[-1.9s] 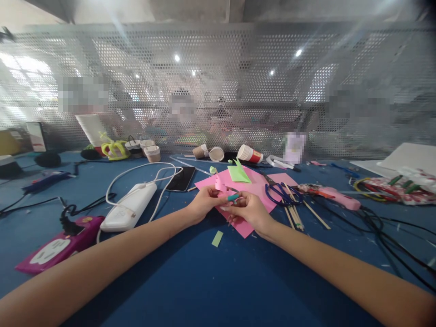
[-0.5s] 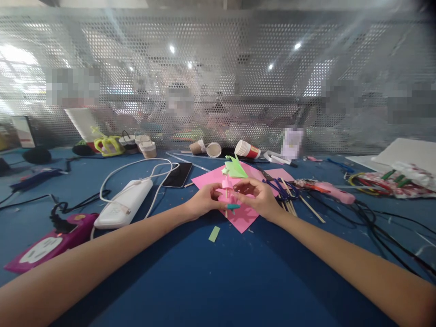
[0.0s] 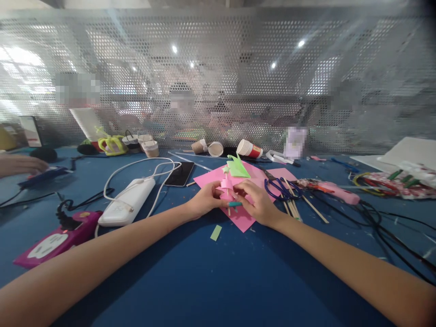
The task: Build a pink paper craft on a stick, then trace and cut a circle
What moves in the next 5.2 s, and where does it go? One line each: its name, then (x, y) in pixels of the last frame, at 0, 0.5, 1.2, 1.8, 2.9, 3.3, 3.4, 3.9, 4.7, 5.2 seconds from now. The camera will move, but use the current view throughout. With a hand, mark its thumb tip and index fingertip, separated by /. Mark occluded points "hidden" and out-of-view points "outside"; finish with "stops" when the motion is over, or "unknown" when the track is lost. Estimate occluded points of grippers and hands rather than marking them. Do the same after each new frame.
pink paper spiral tree on a stick with green star: (228, 189) (229, 191) (228, 191) (235, 195) (238, 189) (238, 189) (239, 189) (240, 186) (235, 187) (236, 187)
left hand: (235, 205)/(232, 191) (236, 208)/(229, 189) (237, 208)/(232, 195) (240, 216)/(240, 212) (239, 207)/(240, 200) (241, 209)/(241, 202) (241, 209)/(241, 201) (238, 203)/(242, 198) (238, 204)/(242, 195) (238, 207)/(240, 200)
right hand: (235, 196)/(230, 193) (235, 202)/(234, 186) (235, 207)/(228, 194) (236, 184)/(236, 181) (241, 173)/(243, 174) stops

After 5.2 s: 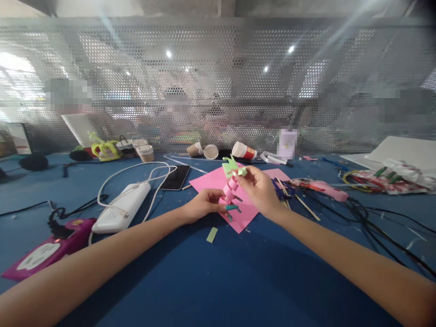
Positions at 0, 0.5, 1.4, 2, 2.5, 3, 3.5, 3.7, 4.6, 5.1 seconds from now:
pink paper spiral tree on a stick with green star: (230, 190) (232, 187) (230, 191) (219, 178) (214, 177) (216, 175) (219, 179) (219, 180) (218, 177) (218, 177)
left hand: (233, 209)/(234, 202) (228, 204)/(232, 199) (231, 212)/(232, 201) (225, 197)/(221, 186) (220, 193)/(213, 180) (221, 195)/(214, 181) (226, 201)/(221, 188) (226, 200)/(222, 189) (222, 194)/(215, 182) (224, 191)/(217, 181)
right hand: (235, 175)/(234, 176) (236, 174)/(236, 176) (237, 176)/(236, 177) (236, 177)/(237, 171) (225, 203)/(216, 194) (224, 202)/(214, 187) (224, 199)/(226, 191) (225, 197)/(227, 187) (231, 195)/(231, 190) (232, 194)/(231, 190)

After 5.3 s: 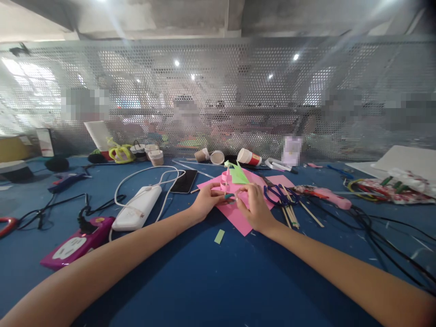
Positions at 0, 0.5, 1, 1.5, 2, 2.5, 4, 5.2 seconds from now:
pink paper spiral tree on a stick with green star: (227, 181) (230, 183) (233, 187) (234, 187) (234, 187) (237, 186) (236, 187) (219, 177)
left hand: (231, 195)/(225, 186) (234, 200)/(227, 187) (235, 204)/(230, 190) (236, 204)/(233, 193) (236, 204)/(236, 195) (233, 203)/(237, 194) (236, 205)/(235, 187) (227, 191)/(219, 183)

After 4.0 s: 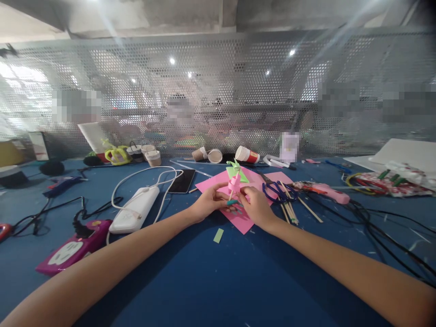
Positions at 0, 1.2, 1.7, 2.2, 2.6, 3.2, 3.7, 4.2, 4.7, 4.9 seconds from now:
pink paper spiral tree on a stick with green star: (234, 185) (217, 176) (217, 175) (202, 168) (205, 167) (210, 171) stops
folded green paper: (238, 173) (238, 173) (238, 173) (238, 173) (238, 173) (238, 173) (238, 173) (232, 171) (265, 141) (262, 135)
left hand: (234, 203)/(233, 185) (225, 190)/(217, 182) (223, 189)/(215, 181) (210, 179)/(201, 174) (211, 180)/(202, 173) (218, 186)/(209, 177) (213, 182)/(205, 176) stops
right hand: (239, 192)/(238, 198) (235, 195)/(234, 193) (236, 196)/(232, 194) (235, 200)/(229, 192) (232, 202)/(226, 191) (224, 216)/(214, 196) (226, 219)/(218, 200) (234, 179)/(241, 166) (274, 146)/(270, 144) (267, 142)/(262, 138)

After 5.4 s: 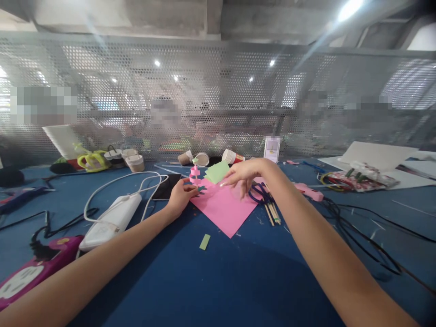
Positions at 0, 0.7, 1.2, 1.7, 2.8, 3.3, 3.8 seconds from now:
pink paper spiral tree on a stick with green star: (195, 175) (196, 174) (196, 178) (195, 175) hidden hidden (206, 166)
small white board with pink decoration: (375, 154) (375, 154) (375, 154) (375, 154) (375, 154) (375, 154) (341, 86)
right hand: (221, 189)/(224, 189) (214, 173)/(208, 173) (224, 176)/(230, 178) (223, 180)/(229, 182) (237, 166)/(248, 160) (369, 135)/(377, 120) (360, 106)/(355, 103)

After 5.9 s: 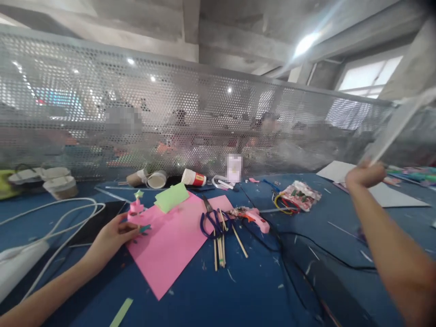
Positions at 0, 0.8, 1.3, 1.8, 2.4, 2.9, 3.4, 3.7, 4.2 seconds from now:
pink paper spiral tree on a stick with green star: (138, 213) hidden hidden (125, 227) stops
large white foam board: (399, 127) (130, 316) outside outside outside outside stops
dark blue-handled scissors: (213, 221) (213, 221) (213, 221) (213, 221) (213, 221) (209, 223) (210, 223) (213, 210) (226, 244)
left hand: (146, 228)/(137, 217) (42, 323)/(65, 255) unknown
right hand: (363, 149)/(362, 146) outside outside (207, 308)/(200, 263) (243, 262)/(234, 242) (206, 237)/(210, 222) (210, 229)/(216, 214) (214, 229)/(218, 218) (248, 228)/(258, 217)

